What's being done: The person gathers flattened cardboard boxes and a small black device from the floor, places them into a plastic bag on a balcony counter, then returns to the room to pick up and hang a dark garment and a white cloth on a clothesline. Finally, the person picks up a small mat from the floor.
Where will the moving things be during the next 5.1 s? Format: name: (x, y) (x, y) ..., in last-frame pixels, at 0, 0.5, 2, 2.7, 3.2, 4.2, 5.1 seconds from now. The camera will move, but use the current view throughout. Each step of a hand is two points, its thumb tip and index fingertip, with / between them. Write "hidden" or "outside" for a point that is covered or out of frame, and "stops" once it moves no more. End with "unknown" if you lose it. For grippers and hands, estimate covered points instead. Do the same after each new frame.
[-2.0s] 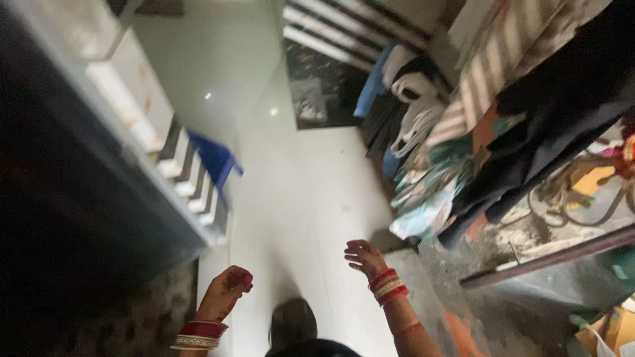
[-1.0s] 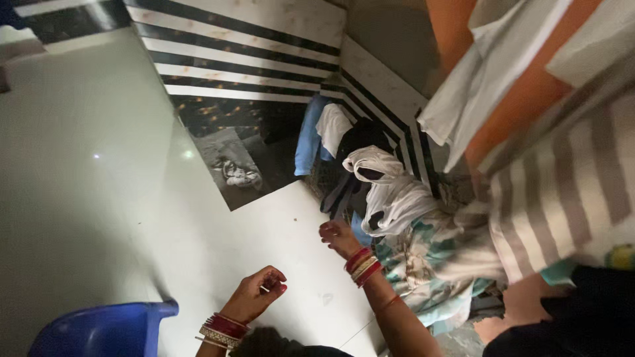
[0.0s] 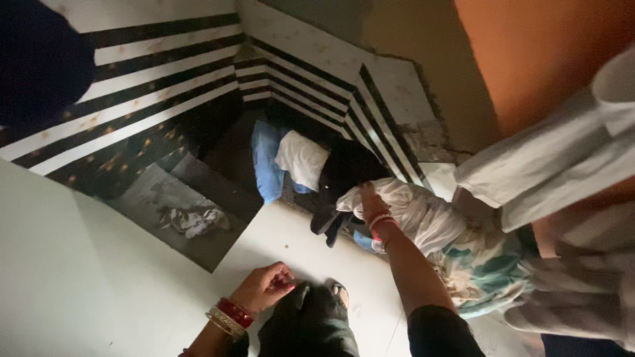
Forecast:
crumpled white cloth: (369, 197) (408, 208) (367, 303) outside outside hidden hidden
black garment: (343, 175) (343, 175) (343, 175) (343, 175) (343, 175) (343, 175) (350, 192)
left hand: (294, 287)/(291, 281) (319, 263)/(314, 253) (360, 314)/(369, 284) outside outside outside (303, 266)/(303, 258)
right hand: (362, 199)/(357, 180) (396, 213)/(398, 198) (371, 306)/(394, 285) outside outside outside (349, 209)/(350, 205)

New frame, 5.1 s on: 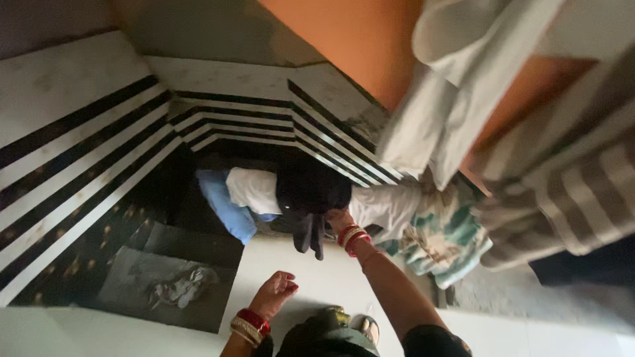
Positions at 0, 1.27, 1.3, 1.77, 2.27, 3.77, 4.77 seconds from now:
black garment: (311, 198) (334, 258) (329, 257) (322, 245) (319, 268) outside outside
left hand: (297, 286)/(295, 279) (284, 215)/(279, 210) (281, 213)/(276, 208) (254, 247)/(234, 236) (299, 214)/(293, 197) outside (328, 256)/(331, 227)
right hand: (322, 214)/(322, 211) (381, 240)/(377, 236) (378, 245)/(376, 239) (404, 214)/(401, 205) (364, 212)/(362, 202) outside (387, 210)/(398, 208)

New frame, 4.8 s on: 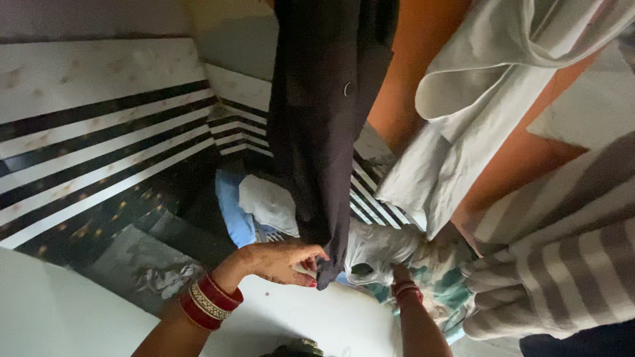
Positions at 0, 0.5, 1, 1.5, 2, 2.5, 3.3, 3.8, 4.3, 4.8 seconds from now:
thin white undershirt: (377, 250) (379, 252) (351, 284) (351, 234) (339, 219) (420, 341) (526, 286) (592, 224) (623, 184) outside
left hand: (313, 287)/(324, 259) (340, 275)/(347, 264) (370, 267)/(377, 255) (343, 216)/(346, 210) (315, 203)/(318, 203) (423, 293)/(440, 264) outside (627, 88)/outside (459, 156)/(456, 102) (393, 101)/(396, 115)
right hand: (387, 258)/(399, 259) (373, 261)/(377, 253) (376, 309)/(385, 280) (349, 320)/(348, 288) (436, 297)/(443, 276) (435, 291)/(433, 262) outside unknown

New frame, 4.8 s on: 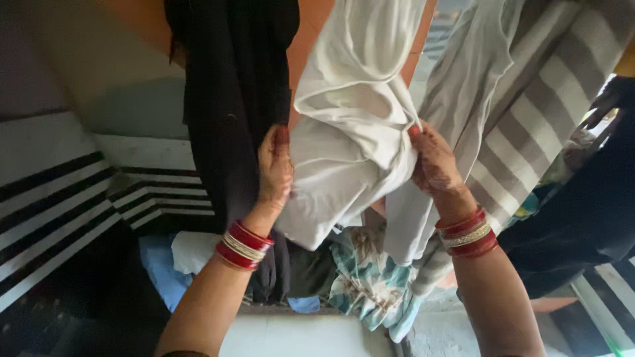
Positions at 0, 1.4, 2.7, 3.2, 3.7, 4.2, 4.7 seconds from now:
off-white sleeveless vest: (352, 124) (307, 160) hidden hidden hidden hidden hidden
left hand: (295, 125)/(301, 136) outside unknown
right hand: (404, 131)/(390, 127) (287, 200)/(286, 193) unknown

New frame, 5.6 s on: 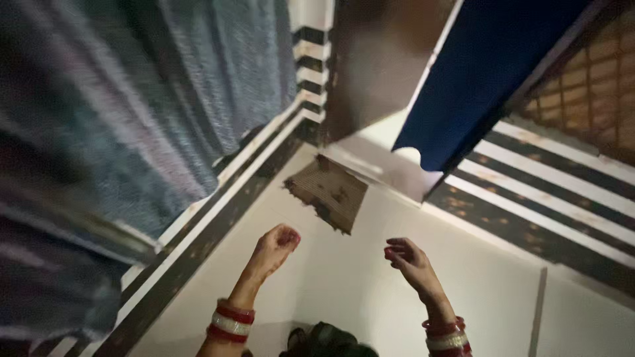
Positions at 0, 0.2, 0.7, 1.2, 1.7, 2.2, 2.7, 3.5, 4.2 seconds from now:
small frayed brown mat: (327, 192) (327, 192) (327, 192) (327, 192) (331, 195) (340, 202) (380, 219) (378, 199) (352, 204)
left hand: (299, 241)/(296, 241) (324, 220)/(321, 219) (338, 183)/(336, 184) (329, 185)/(329, 185) (315, 188)/(316, 189) (313, 204)/(317, 206) (337, 185)/(338, 185) (334, 158)/(336, 155) (324, 168)/(326, 167)
right hand: (390, 255)/(388, 244) (392, 245)/(393, 238) (383, 203)/(381, 203) (361, 210)/(361, 213) (354, 224)/(354, 224) (385, 212)/(372, 209) (433, 239)/(434, 236) (428, 229)/(433, 224) (406, 240)/(409, 221)

